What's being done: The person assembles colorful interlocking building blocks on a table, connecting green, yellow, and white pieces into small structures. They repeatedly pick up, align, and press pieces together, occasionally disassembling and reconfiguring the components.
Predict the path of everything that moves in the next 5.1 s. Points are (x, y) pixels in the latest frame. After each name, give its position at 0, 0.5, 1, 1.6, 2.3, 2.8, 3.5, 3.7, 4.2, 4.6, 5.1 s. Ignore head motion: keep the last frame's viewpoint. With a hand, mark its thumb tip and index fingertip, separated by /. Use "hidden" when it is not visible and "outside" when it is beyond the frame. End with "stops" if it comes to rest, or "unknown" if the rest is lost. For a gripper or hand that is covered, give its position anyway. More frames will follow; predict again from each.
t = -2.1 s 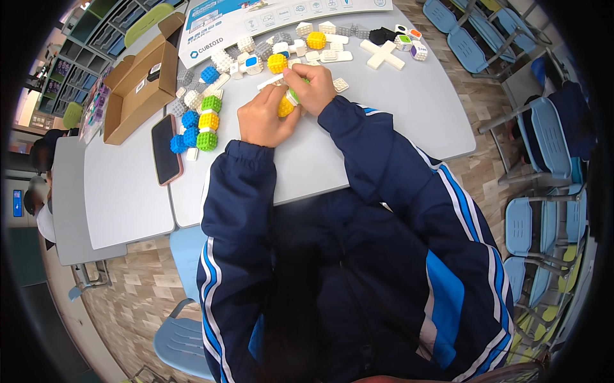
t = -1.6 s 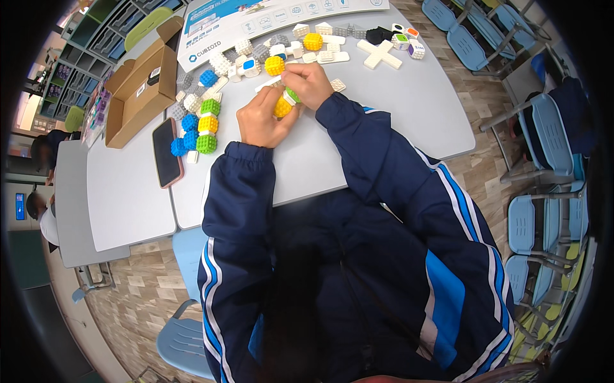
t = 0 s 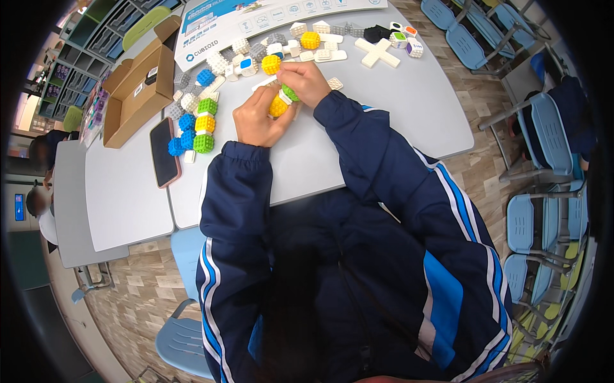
green studded cube block: (290, 93) (289, 92) (288, 88) (288, 85) (311, 56) (305, 83) stops
yellow studded cube block: (278, 106) (277, 106) (283, 105) (249, 100) (251, 87) (273, 88) (289, 86) (294, 84) (292, 85) (295, 84) (323, 63)
green studded cube block: hidden hidden hidden hidden (254, 104) (262, 105) (274, 107) stops
small white connector plate: (285, 98) (284, 98) (288, 96) (250, 88) (248, 76) hidden hidden hidden hidden hidden hidden
small white connector plate: hidden hidden hidden hidden hidden hidden (277, 99) (280, 100) (281, 100) (282, 98) (317, 66)
left hand: (295, 104)/(282, 87) (295, 104)/(281, 85) (295, 103)/(284, 86) (270, 87)/(249, 85) (264, 94)/(236, 66) (286, 97)/(259, 66) (284, 103)/(274, 95) (291, 104)/(279, 95) (292, 103)/(280, 95) (293, 102)/(282, 93) (280, 102)/(271, 96)
right hand: (278, 75)/(282, 85) (277, 76)/(279, 85) (287, 68)/(292, 77) (285, 65)/(290, 76) (303, 57)/(309, 51) (262, 91)/(270, 79) (273, 82)/(281, 80) (278, 79)/(282, 83) (279, 79)/(283, 81) (280, 77)/(283, 79) (331, 44)/(326, 48)

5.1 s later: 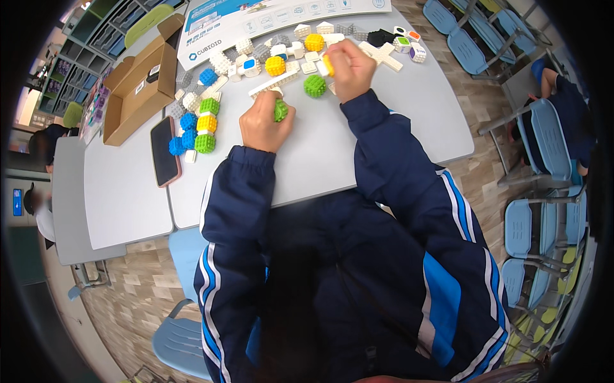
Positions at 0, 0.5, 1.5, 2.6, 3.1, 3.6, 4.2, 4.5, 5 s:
yellow studded cube block: (328, 65) (321, 68) (274, 93) (287, 99) (293, 86) (300, 71) (272, 96) (270, 100) (271, 95)
green studded cube block: (280, 110) (287, 93) (287, 76) stops
small white connector plate: hidden (333, 66) (285, 87) hidden hidden hidden hidden hidden (292, 73)
small white connector plate: (321, 68) (307, 70) hidden hidden (269, 103) (280, 90) hidden hidden hidden
left hand: (284, 103)/(275, 97) (295, 101)/(291, 73) (261, 94)/(268, 98) (270, 97)/(282, 106) (262, 97)/(278, 104) (288, 97)/(274, 82) (280, 98)/(271, 78) (274, 97)/(273, 87) (278, 94)/(271, 84)
right hand: (337, 47)/(331, 51) (311, 58)/(316, 56) (286, 80)/(284, 92) (293, 90)/(304, 97) (301, 80)/(299, 95) (313, 64)/(315, 79) (287, 89)/(291, 92) (282, 93)/(285, 98) (293, 76)/(296, 80)

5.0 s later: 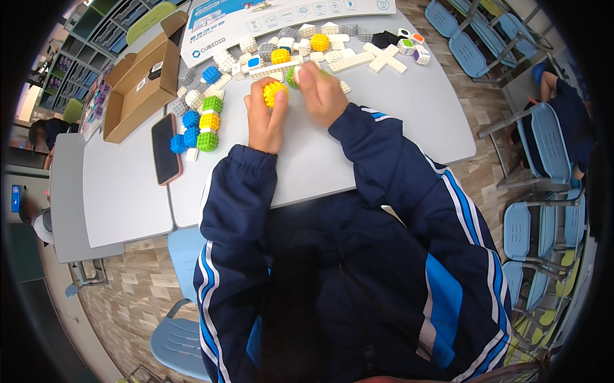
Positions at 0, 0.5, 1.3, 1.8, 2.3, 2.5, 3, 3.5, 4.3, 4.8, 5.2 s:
yellow studded cube block: (274, 94) (293, 90) (307, 86) (289, 81) stops
green studded cube block: (212, 104) (212, 104) (256, 89) (299, 94) (290, 113) (290, 114) (290, 115) (296, 100) (305, 93) stops
yellow studded cube block: (210, 122) (210, 122) (248, 104) (279, 104) (271, 115) (271, 115) (271, 116) (273, 104) (285, 96) stops
green studded cube block: (207, 142) (207, 142) hidden hidden hidden hidden hidden hidden (256, 101) stops
small white connector plate: (211, 112) (211, 112) (254, 105) (284, 101) hidden hidden hidden hidden (296, 93) stops
left hand: (283, 93)/(275, 83) (300, 103)/(289, 73) (257, 102)/(247, 86) (283, 108)/(276, 87) (277, 109)/(278, 101) (275, 110)/(277, 101) (278, 110)/(278, 102) (280, 108)/(274, 85) (270, 89)/(274, 94) stops
right hand: (298, 75)/(301, 80) (305, 71)/(309, 50) (284, 86)/(289, 69) (283, 95)/(288, 86) (274, 114)/(285, 104) (274, 115)/(286, 105) (275, 116)/(287, 106) (281, 94)/(291, 89) (298, 72)/(302, 84) stops

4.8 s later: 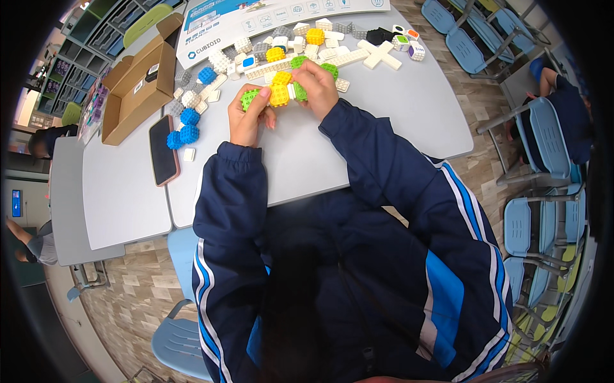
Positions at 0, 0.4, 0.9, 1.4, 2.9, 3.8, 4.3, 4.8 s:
green studded cube block: (299, 91) (300, 91) (301, 90) (302, 89) (298, 73) (310, 116) stops
yellow studded cube block: (278, 96) (279, 95) (279, 95) (279, 94) (258, 83) (275, 87) (283, 90) (234, 78)
green studded cube block: (249, 100) (250, 99) (250, 98) (251, 99) (237, 97) (256, 103) (261, 105) (235, 101)
small white connector plate: (291, 92) (291, 92) (291, 91) (292, 90) (268, 75) (284, 78) (295, 73) (265, 143)
small white connector plate: hidden hidden hidden hidden hidden (265, 95) (271, 98) (234, 90)
left hand: (263, 89)/(268, 94) (265, 90)/(268, 93) (265, 90)/(268, 94) (265, 89)/(269, 93) (251, 85)/(255, 84) (280, 100)/(267, 84) (285, 103)/(273, 81) (216, 85)/(238, 81)
right hand: (293, 70)/(298, 82) (293, 70)/(299, 81) (294, 69)/(299, 80) (296, 69)/(300, 81) (289, 77)/(292, 68) (285, 82)/(277, 71) (299, 72)/(290, 67) (273, 142)/(263, 137)

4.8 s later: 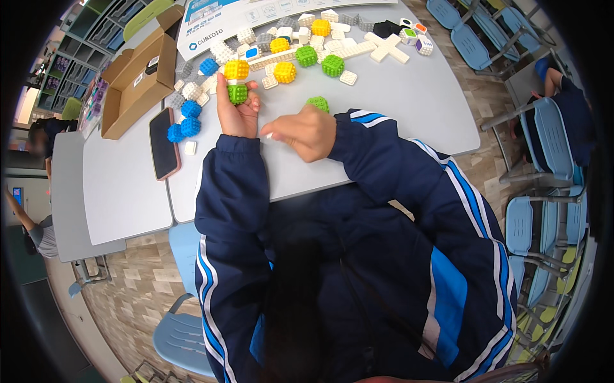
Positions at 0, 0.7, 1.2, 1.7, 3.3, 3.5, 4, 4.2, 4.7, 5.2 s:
green studded cube block: (318, 104) (324, 70) (328, 73) (332, 77) stops
yellow studded cube block: (236, 70) (237, 69) (274, 69) (283, 71) (289, 77) (281, 73) (290, 71) (285, 70) (293, 88) (292, 85)
green studded cube block: (237, 93) (238, 92) (255, 86) (259, 90) (262, 97) (256, 92) (262, 92) (255, 91) (262, 109) (249, 107)
small white connector plate: (269, 136) (275, 111) (279, 96) stops
small white connector plate: (236, 82) (236, 81) (261, 77) (269, 80) (278, 85) (271, 79) (278, 78) (273, 78) (281, 100) (288, 87)
left hand: (218, 77)/(240, 72) (222, 78)/(238, 73) (266, 82)/(258, 68) (268, 84)/(267, 73) (286, 90)/(283, 78) (278, 86)/(275, 74) (283, 85)/(278, 73) (284, 89)/(272, 73) (288, 109)/(273, 101) (260, 100)/(256, 96)
right hand: (277, 135)/(267, 130) (274, 108)/(273, 99) (287, 64)/(287, 47) unknown

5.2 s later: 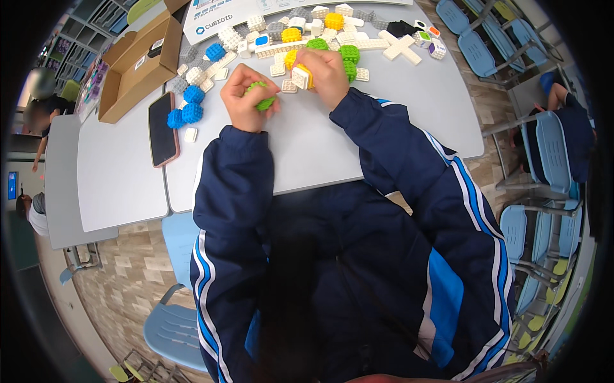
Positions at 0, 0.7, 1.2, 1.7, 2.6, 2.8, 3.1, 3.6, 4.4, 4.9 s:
yellow studded cube block: (303, 77) (290, 58) (286, 61) (283, 70) (289, 69) (283, 73) (282, 78) (279, 79) (287, 77) (286, 77)
green studded cube block: (260, 95) (253, 70) (256, 62) stops
small white connector plate: (299, 79) (277, 60) (273, 62) (270, 71) (276, 67) hidden hidden hidden hidden hidden
left hand: (269, 89)/(264, 85) (264, 74)/(252, 56) (277, 74)/(267, 62) (276, 81)/(266, 67) (278, 72)/(271, 64) (269, 68)/(271, 73) (265, 69)/(271, 78) (256, 70)/(276, 84) (264, 67)/(283, 84) (263, 64)/(284, 82)
right hand: (299, 54)/(294, 72) (281, 70)/(280, 48) (279, 73)/(281, 45) (279, 80)/(281, 61) (280, 81)/(288, 63) (275, 85)/(282, 63) (271, 89)/(275, 62) (271, 97)/(271, 65) stops

